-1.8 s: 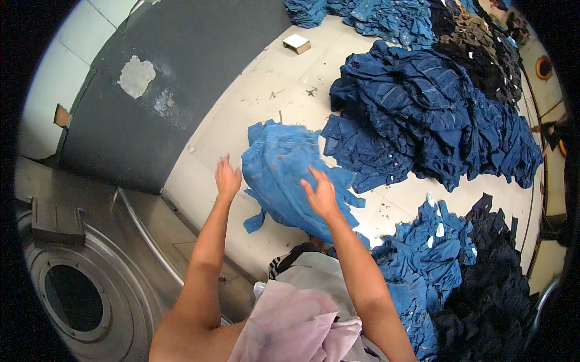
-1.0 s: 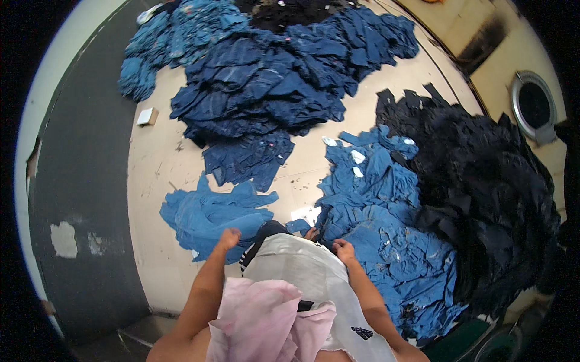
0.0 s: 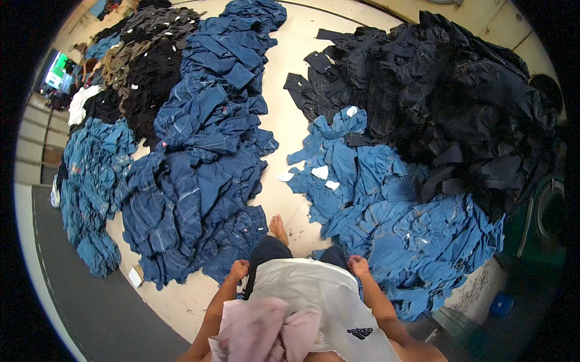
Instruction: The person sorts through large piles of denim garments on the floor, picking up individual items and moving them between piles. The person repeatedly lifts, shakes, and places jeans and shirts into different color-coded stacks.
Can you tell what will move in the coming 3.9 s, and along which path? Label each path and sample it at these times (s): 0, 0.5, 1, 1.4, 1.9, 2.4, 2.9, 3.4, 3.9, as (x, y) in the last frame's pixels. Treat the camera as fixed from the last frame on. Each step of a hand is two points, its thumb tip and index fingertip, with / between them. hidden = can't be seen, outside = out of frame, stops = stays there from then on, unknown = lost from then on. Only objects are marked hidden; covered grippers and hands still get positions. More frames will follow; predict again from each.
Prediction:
bunch of light blue jeans: (313, 188) (313, 188) (308, 195) (300, 209) (279, 201) (246, 193) (258, 193) (286, 196) (266, 189)
left hand: (248, 263)/(249, 265) (240, 215)/(240, 220) (258, 200)/(255, 197) (250, 204)/(248, 195) (279, 175)/(275, 175) (263, 176)/(255, 178) (274, 161)/(265, 169) (316, 175)/(311, 166) (285, 164)/(281, 163)
right hand: (350, 259)/(350, 258) (329, 226)/(331, 224) (319, 174)/(320, 173) (305, 189)/(307, 191) (264, 187)/(266, 185) (371, 168)/(381, 170) (331, 191)/(333, 185) (325, 194)/(326, 197) (338, 185)/(345, 180)

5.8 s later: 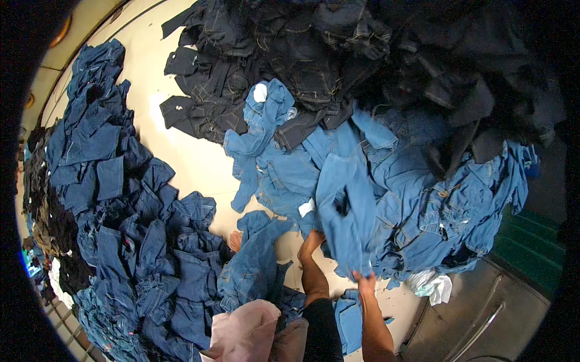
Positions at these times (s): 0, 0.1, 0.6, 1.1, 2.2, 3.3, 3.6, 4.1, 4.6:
bunch of light blue jeans: (252, 264) (250, 262) (232, 255) (256, 267) (236, 235) (318, 279) (347, 314) (343, 324) (343, 324)
left hand: (250, 313)/(239, 307) (248, 317)/(238, 310) (225, 300)/(216, 294) (247, 317)/(233, 306) (201, 305)/(196, 279) outside/(333, 361) outside (342, 351)/(339, 341) (203, 269)/(201, 260)
right hand: (353, 270)/(362, 264) (365, 287)/(375, 280) (303, 298)/(306, 284) (301, 282)/(300, 276) (390, 351)/(402, 343) outside outside outside/(260, 361) outside/(296, 359)

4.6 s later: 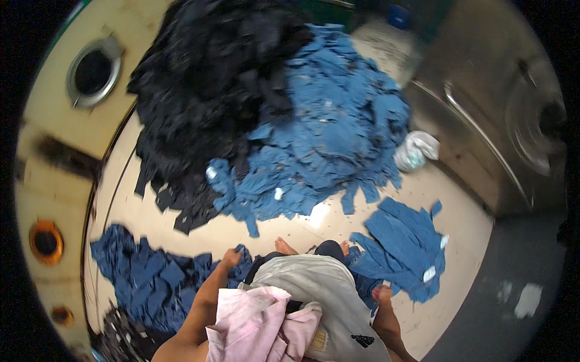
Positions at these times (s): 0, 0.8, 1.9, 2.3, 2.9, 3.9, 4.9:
bunch of light blue jeans: hidden (250, 193) (238, 187) (223, 185) (230, 186) (230, 188) (255, 203)
left hand: (242, 254)/(241, 255) (246, 286)/(249, 290) (233, 222)/(237, 226) (232, 207)/(229, 203) (231, 193)/(234, 190) (239, 214)/(240, 214) (240, 194)/(235, 194)
right hand: (380, 283)/(377, 283) (320, 222)/(319, 224) (249, 225)/(254, 222) (257, 225)/(266, 211) (268, 195)/(272, 189) (244, 209)/(251, 206) (271, 226)/(284, 217)

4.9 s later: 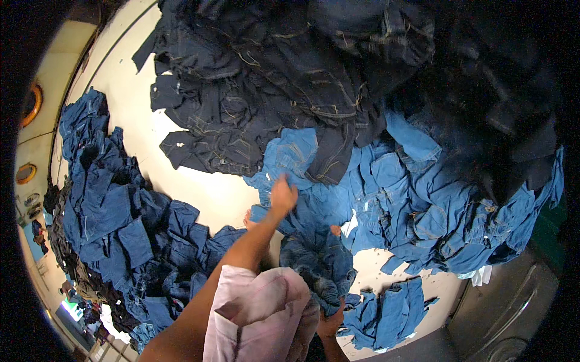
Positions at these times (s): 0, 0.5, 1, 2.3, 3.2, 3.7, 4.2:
bunch of light blue jeans: (317, 262) (321, 271) (304, 250) (305, 262) (307, 275) (366, 292) (385, 323)
light blue jeans: hidden hidden hidden (330, 182) (324, 342) outside (417, 359)
left hand: (294, 187)/(285, 177) (296, 238)/(292, 230) (287, 281)/(304, 281) (315, 219)/(310, 203) (260, 359)/(265, 345) outside outside
right hand: (317, 306)/(339, 297) (336, 302)/(348, 296) (320, 318)/(341, 299) (329, 316)/(342, 309) outside outside outside

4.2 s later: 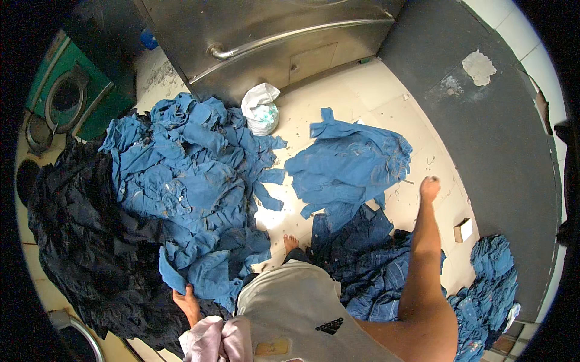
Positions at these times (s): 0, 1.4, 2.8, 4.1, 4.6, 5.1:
light blue jeans: (208, 267) (244, 254) (343, 124) (322, 214) (221, 254) (258, 245)
left hand: (188, 284)/(183, 280) (223, 342)/(215, 339) (180, 315)/(182, 315) (193, 287)/(192, 281) (210, 321)/(208, 316) (249, 310)/(240, 298)
right hand: (421, 176)/(428, 175) (204, 286)/(204, 265) (534, 221)/(533, 164) (282, 320)/(274, 295) (293, 286)/(286, 282) (254, 271)/(253, 265)

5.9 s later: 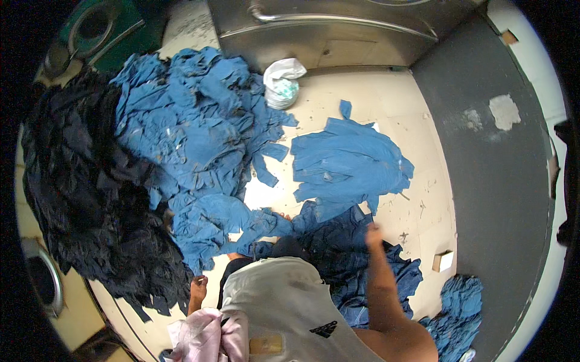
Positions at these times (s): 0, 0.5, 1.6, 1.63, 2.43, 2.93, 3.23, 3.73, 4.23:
bunch of light blue jeans: (258, 226) (258, 226) (194, 237) (195, 237) (260, 221) (253, 223) (219, 237) (252, 214) (257, 224)
left hand: (205, 278)/(204, 278) (199, 281)/(200, 280) (197, 245)/(202, 244) (200, 246)/(204, 243) (208, 221)/(203, 228) (198, 233)/(201, 229) (201, 246)/(205, 244) (222, 238)/(215, 240) (202, 242)/(203, 244)
right hand: (369, 224)/(369, 227) (294, 229)/(295, 226) (230, 242)/(234, 246) (230, 230)/(233, 233) (278, 234)/(283, 225) (267, 235)/(268, 227) (246, 246)/(250, 242) (271, 239)/(268, 226) (275, 234)/(276, 231)

